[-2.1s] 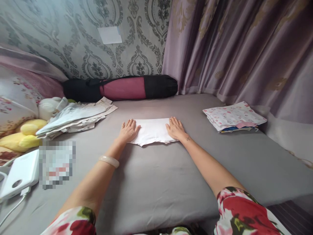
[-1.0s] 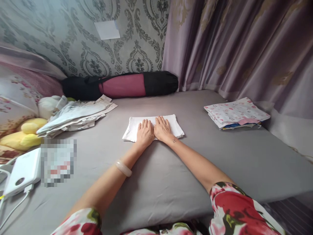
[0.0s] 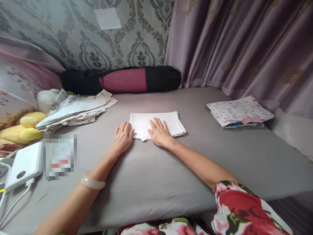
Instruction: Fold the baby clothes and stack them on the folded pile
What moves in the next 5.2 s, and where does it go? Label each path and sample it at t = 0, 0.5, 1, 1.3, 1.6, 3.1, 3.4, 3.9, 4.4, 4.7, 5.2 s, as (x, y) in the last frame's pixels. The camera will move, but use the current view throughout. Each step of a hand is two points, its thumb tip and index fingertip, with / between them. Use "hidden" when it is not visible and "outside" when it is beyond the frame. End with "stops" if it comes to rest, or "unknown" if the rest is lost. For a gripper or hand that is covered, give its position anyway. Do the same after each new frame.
left hand: (133, 130)/(130, 124) (130, 130)/(128, 123) (127, 130)/(126, 124) (125, 130)/(125, 124) (123, 132)/(124, 124) (137, 133)/(138, 127) stops
right hand: (148, 129)/(150, 120) (143, 131)/(145, 122) (133, 130)/(135, 122) (132, 129)/(135, 122) (128, 127)/(130, 120) (141, 118)/(144, 114) (148, 119)/(151, 114) (153, 124)/(155, 117) (158, 118)/(162, 113) (160, 116)/(165, 111) (167, 115)/(171, 112)

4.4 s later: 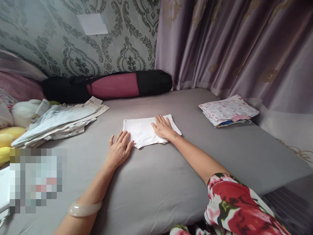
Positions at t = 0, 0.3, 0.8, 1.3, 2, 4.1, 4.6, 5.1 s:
folded plain white baby garment: (150, 130) (150, 130) (150, 130) (150, 130) (150, 130) (163, 125) (210, 108) (231, 102)
left hand: (132, 142)/(132, 134) (132, 142)/(132, 134) (132, 141)/(131, 134) (132, 141)/(131, 134) (132, 142)/(130, 134) (147, 112)/(140, 114) (195, 98)/(190, 101) (217, 99)/(214, 102)
right hand: (152, 123)/(156, 117) (154, 120)/(159, 115) (161, 118)/(165, 115) (163, 125)/(166, 118) (157, 137)/(157, 127) (186, 116)/(185, 116) (229, 99)/(228, 100) (251, 91)/(250, 90)

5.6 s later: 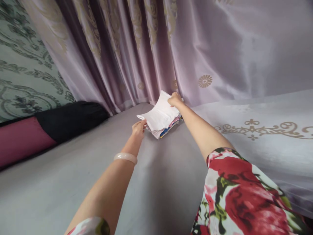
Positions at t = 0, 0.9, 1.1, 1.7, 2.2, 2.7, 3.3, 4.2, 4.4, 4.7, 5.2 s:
folded plain white baby garment: (160, 115) (162, 116) (163, 116) (164, 116) (24, 199) stops
left hand: (148, 118)/(146, 122) (156, 125)/(151, 129) (156, 127)/(151, 130) (156, 130)/(153, 134) (127, 155)/(125, 155) (64, 204)/(63, 201) (71, 199)/(72, 199) (69, 198)/(72, 195) (12, 224)/(18, 218) outside unknown
right hand: (170, 102)/(169, 101) (168, 109)/(170, 104) (168, 112)/(170, 106) (170, 111)/(173, 111) (148, 121)/(150, 119) (149, 124)/(151, 120) (113, 166)/(112, 156) (92, 192)/(95, 178) (91, 194)/(93, 178) stops

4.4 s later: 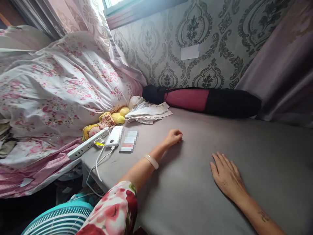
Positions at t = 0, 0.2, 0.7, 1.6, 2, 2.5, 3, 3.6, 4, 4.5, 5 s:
white baby shirt with bear print: (144, 110) (144, 110) (144, 110) (145, 110) (149, 108) (170, 114) (189, 128) (197, 134) (201, 135) (223, 155) (225, 173)
left hand: (181, 136)/(183, 136) (159, 123)/(161, 122) (133, 116)/(131, 114) (135, 109)/(134, 110) (151, 100)/(150, 102) (178, 109)/(177, 112) (197, 120)/(196, 125) (221, 136)/(225, 135) (199, 132)/(210, 123) (217, 131)/(218, 131) (218, 144)/(215, 145)
right hand: (213, 164)/(213, 155) (213, 164)/(213, 155) (213, 164)/(213, 155) (213, 164)/(213, 155) (213, 164)/(213, 155) (213, 164)/(212, 155) (214, 165)/(212, 153) (215, 165)/(213, 149) (228, 158)/(234, 147) (270, 162)/(264, 156) (245, 166)/(242, 169)

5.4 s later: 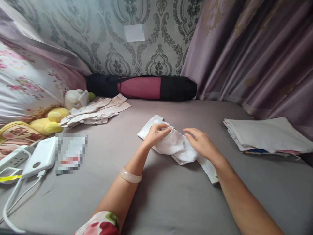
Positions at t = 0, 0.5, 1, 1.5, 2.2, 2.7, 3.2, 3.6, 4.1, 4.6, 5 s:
white baby shirt with bear print: (175, 146) (173, 143) (172, 142) (172, 141) (168, 155) (172, 113) (168, 116) (173, 114) (171, 130) (171, 120) (172, 122)
left hand: (173, 128)/(172, 131) (172, 125)/(171, 129) (153, 124)/(153, 124) (154, 128)/(153, 130) (127, 112)/(131, 113) (130, 83)/(132, 81) unknown
right hand: (187, 135)/(182, 132) (178, 135)/(177, 135) (181, 135)/(182, 137) (184, 133)/(183, 134) (231, 131)/(211, 124) (221, 91)/(217, 94) (210, 84)/(207, 90) (213, 96)/(210, 100) (216, 105)/(207, 108) (219, 102)/(208, 103) (213, 100)/(207, 101)

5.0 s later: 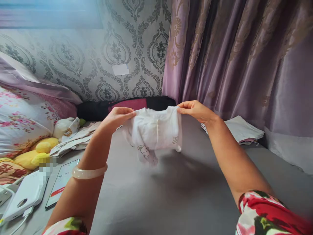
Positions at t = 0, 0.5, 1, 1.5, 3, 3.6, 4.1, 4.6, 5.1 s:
white baby shirt with bear print: (156, 130) (157, 127) (155, 125) (152, 126) (155, 160) (155, 158) (155, 157) (154, 154) (154, 154)
left hand: (137, 113)/(136, 114) (134, 106)/(134, 107) (133, 105)/(132, 107) (124, 106)/(125, 107) (142, 132)/(141, 133) (144, 132)/(143, 133) (144, 131)/(142, 132) (128, 136)/(125, 142) (121, 146)/(124, 144)
right hand: (177, 111)/(176, 112) (175, 107)/(175, 108) (174, 103)/(175, 105) (176, 106)/(175, 105) (168, 132)/(168, 134) (162, 131)/(163, 131) (163, 131)/(164, 131) (177, 139)/(178, 142) (183, 155)/(187, 155)

